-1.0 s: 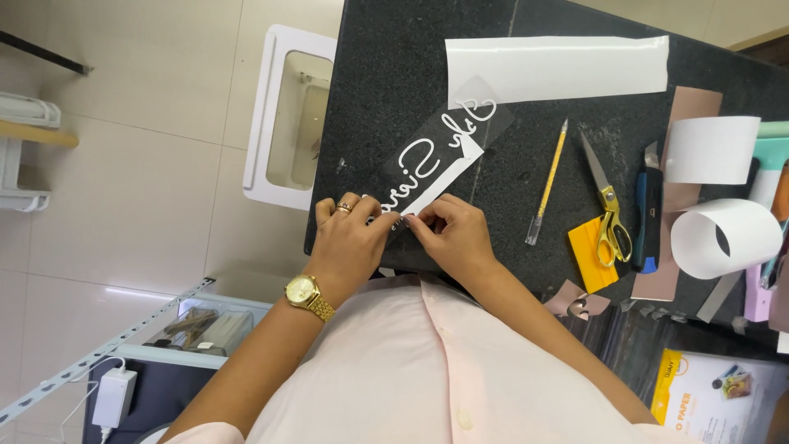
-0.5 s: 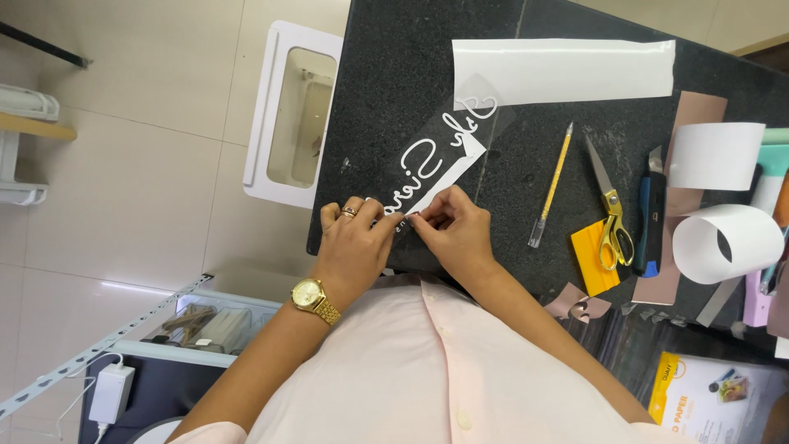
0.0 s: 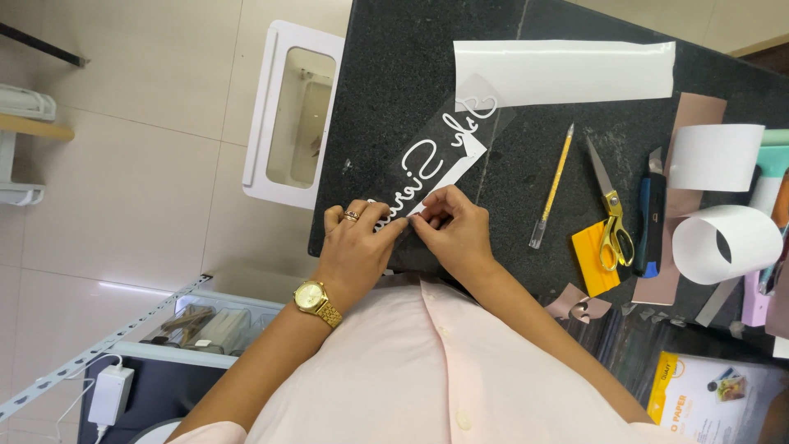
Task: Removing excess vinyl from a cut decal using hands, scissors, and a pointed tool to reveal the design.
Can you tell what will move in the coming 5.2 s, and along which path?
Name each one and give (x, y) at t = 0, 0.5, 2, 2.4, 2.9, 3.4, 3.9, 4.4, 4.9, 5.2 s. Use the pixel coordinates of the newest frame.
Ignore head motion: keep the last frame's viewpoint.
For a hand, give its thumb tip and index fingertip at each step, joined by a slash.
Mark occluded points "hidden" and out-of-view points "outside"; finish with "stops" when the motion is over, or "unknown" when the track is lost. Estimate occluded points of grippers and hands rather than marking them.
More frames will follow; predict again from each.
left hand: (395, 229)/(401, 224) (396, 231)/(405, 224) (397, 237)/(406, 223) (402, 243)/(408, 224) (404, 253)/(408, 224) (406, 257)/(408, 223) stops

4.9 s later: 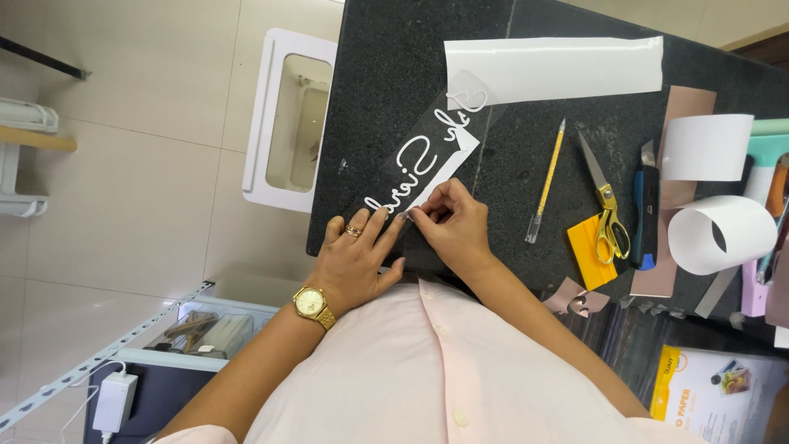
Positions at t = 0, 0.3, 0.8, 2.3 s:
left hand: (404, 259)/(403, 218) (403, 259)/(402, 219) (402, 258)/(402, 218) (397, 226)/(402, 212)

